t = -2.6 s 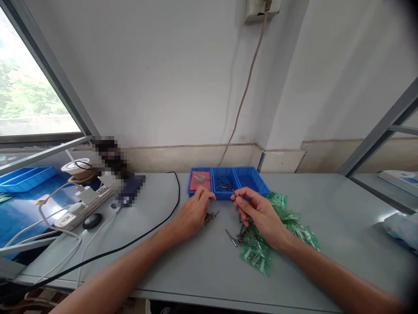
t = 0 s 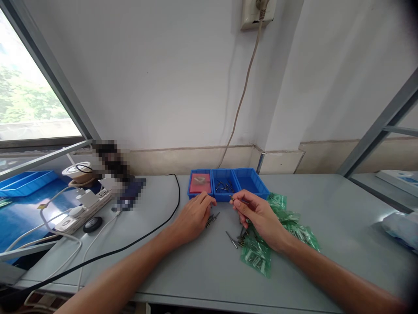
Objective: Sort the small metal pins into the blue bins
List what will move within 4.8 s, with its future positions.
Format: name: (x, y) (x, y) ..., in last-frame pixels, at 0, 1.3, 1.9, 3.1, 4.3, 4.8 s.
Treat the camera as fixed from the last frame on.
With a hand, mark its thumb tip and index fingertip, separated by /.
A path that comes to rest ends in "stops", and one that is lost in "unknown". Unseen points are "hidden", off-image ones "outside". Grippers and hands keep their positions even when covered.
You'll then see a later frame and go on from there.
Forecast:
small metal pin: hidden hidden hidden hidden (235, 203) (242, 195)
left hand: (209, 205)/(215, 207) (208, 205)/(214, 208) (208, 205)/(215, 207) (211, 207)/(214, 209) (226, 232)/(216, 214) (216, 218)/(211, 214)
right hand: (233, 200)/(233, 203) (234, 196)/(234, 205) (231, 202)/(232, 207) (236, 193)/(234, 188) (237, 195)/(243, 203) (240, 188)/(242, 194)

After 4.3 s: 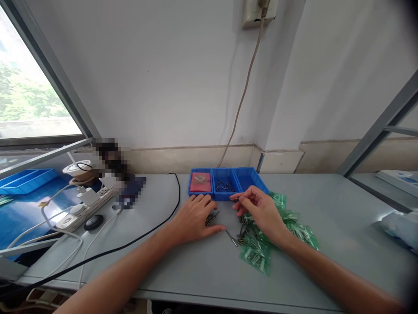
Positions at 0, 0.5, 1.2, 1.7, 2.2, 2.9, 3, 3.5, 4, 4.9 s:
small metal pin: (236, 201) (242, 194) (233, 192) (234, 193) (233, 191) hidden hidden hidden hidden hidden
small metal pin: hidden (219, 215) (219, 215) (219, 215) (219, 215) (219, 215) (219, 215) (225, 204) (231, 194) (233, 194)
left hand: (226, 230)/(216, 212) (217, 217)/(212, 212) (216, 215)/(213, 215) (215, 215)/(212, 215) (216, 215)/(211, 215) (217, 215)/(213, 216) (217, 215)/(214, 216) (220, 218)/(216, 218) (219, 219)/(214, 212) (218, 216)/(217, 215)
right hand: (237, 194)/(244, 202) (241, 187)/(243, 193) (235, 197)/(232, 193) (236, 193)/(233, 198) (234, 195)/(233, 197) (230, 204)/(228, 203) (228, 215)/(224, 212) (228, 217)/(229, 223) (235, 195)/(237, 203) (237, 192)/(233, 193)

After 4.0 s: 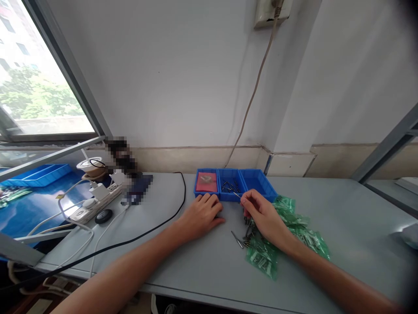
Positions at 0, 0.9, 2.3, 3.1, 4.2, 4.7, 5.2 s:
small metal pin: (238, 195) (240, 196) (242, 196) (235, 199) (234, 199) (239, 187) hidden
right hand: (241, 196)/(243, 205) (243, 194)/(239, 195) (243, 195)/(238, 201) (236, 202)/(239, 206) (235, 201)/(239, 204) (243, 191)/(242, 190) (234, 217)/(232, 219)

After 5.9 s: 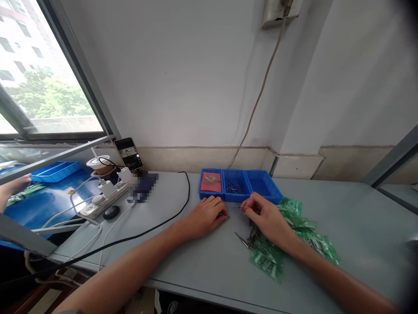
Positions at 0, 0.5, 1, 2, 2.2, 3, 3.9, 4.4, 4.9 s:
small metal pin: (238, 207) (244, 192) (242, 192) (243, 191) (244, 191) (242, 191) (241, 191) (242, 192) (243, 195)
bunch of metal pins: hidden (222, 215) (214, 215) (198, 214) (222, 221) (224, 214) (221, 215) (221, 218) (219, 222)
few long metal pins: (243, 242) (243, 242) (243, 241) (240, 234) (231, 222) (230, 214) hidden hidden hidden
left hand: (227, 217)/(224, 217) (227, 218)/(228, 216) (237, 235)/(236, 231) (238, 234)/(235, 231) (228, 221)/(226, 221) (227, 215)/(233, 214) (228, 216)/(228, 216) (230, 226)/(226, 219) (230, 241)/(230, 217)
right hand: (245, 207)/(248, 211) (247, 194)/(244, 191) (247, 193)/(245, 193) (247, 193)/(246, 194) (248, 193)/(246, 194) (246, 195)/(245, 195) stops

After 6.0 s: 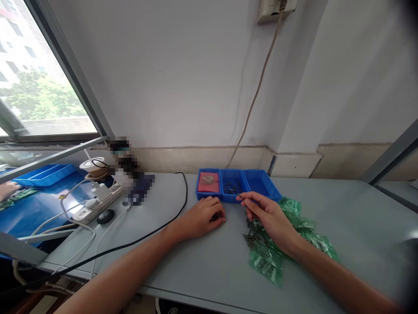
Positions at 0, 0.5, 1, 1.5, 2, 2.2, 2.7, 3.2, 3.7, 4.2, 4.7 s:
small cluster of dark metal pins: hidden hidden hidden hidden hidden hidden (250, 220) (247, 216) (239, 217) (234, 218) (231, 221)
left hand: (225, 219)/(223, 219) (225, 219)/(222, 219) (227, 220)/(223, 219) (226, 220)/(223, 219) (226, 221)/(220, 218) (226, 221)/(222, 218) (225, 218)/(221, 219) (225, 218)/(221, 219) (226, 219)/(222, 219) (230, 228)/(227, 217) (232, 227)/(228, 218)
right hand: (244, 197)/(239, 199) (239, 203)/(242, 204) (244, 197)/(240, 203) (239, 205)/(240, 207) (244, 196)/(245, 198) (249, 192)/(245, 186) (255, 210)/(247, 210) (253, 208)/(248, 210) (244, 215)/(244, 217) (242, 217)/(243, 221) (239, 216)/(239, 221)

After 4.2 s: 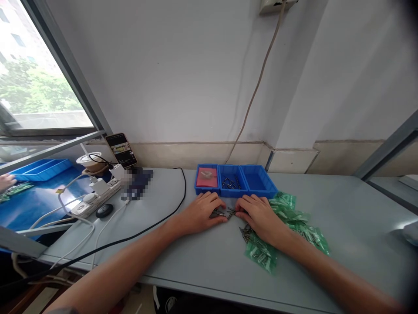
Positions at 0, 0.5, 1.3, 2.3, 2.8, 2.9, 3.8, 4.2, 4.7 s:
small metal pin: hidden hidden hidden (229, 211) (230, 207) (230, 206) (238, 199) (244, 191) (240, 186)
left hand: (227, 221)/(225, 211) (229, 220)/(225, 211) (226, 213)/(225, 212) (226, 212)/(222, 210) (218, 209)/(218, 209) (218, 209)/(217, 209) (228, 216)/(224, 208) stops
right hand: (239, 211)/(240, 214) (236, 209)/(236, 215) (236, 209)/(236, 214) (236, 209)/(237, 214) (238, 206)/(240, 211) (239, 205)/(240, 211) (240, 199)/(234, 197) (245, 187)/(240, 195) (244, 189)/(238, 186)

